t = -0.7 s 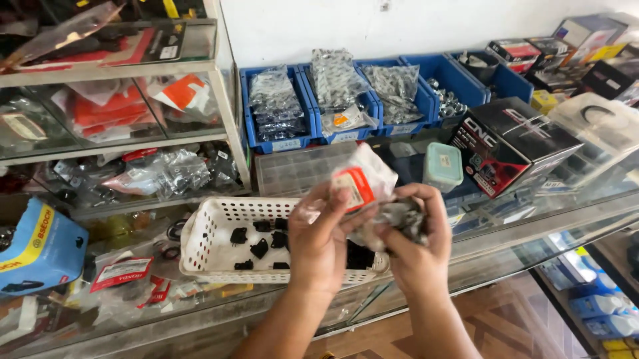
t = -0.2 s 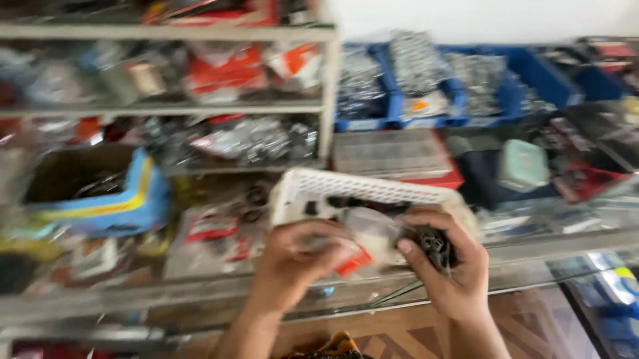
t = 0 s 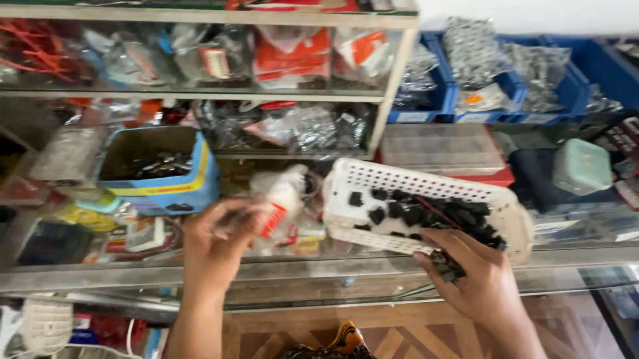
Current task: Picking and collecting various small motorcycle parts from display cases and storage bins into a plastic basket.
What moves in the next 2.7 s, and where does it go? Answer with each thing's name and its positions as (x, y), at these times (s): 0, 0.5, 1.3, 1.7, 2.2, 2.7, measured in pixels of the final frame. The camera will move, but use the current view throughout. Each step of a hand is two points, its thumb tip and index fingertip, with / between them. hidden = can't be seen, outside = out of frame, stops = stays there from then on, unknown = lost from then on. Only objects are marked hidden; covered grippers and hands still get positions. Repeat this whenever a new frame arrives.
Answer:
clear plastic parts bag with orange-red label: (277, 204) (254, 225) (232, 219) stops
bunch of small dark parts: (446, 265) (484, 273) (452, 281) (435, 286) (370, 211) (393, 233)
left hand: (263, 219)/(261, 206) (266, 262)/(257, 213) (318, 280)/(353, 283) (273, 259)/(283, 244) (216, 252)/(197, 219) (295, 266)/(287, 262)
right hand: (425, 255)/(429, 229) (461, 255)/(463, 238) (338, 284)/(346, 260) (424, 260)/(430, 251) (355, 230)/(358, 197) (396, 237)/(380, 225)

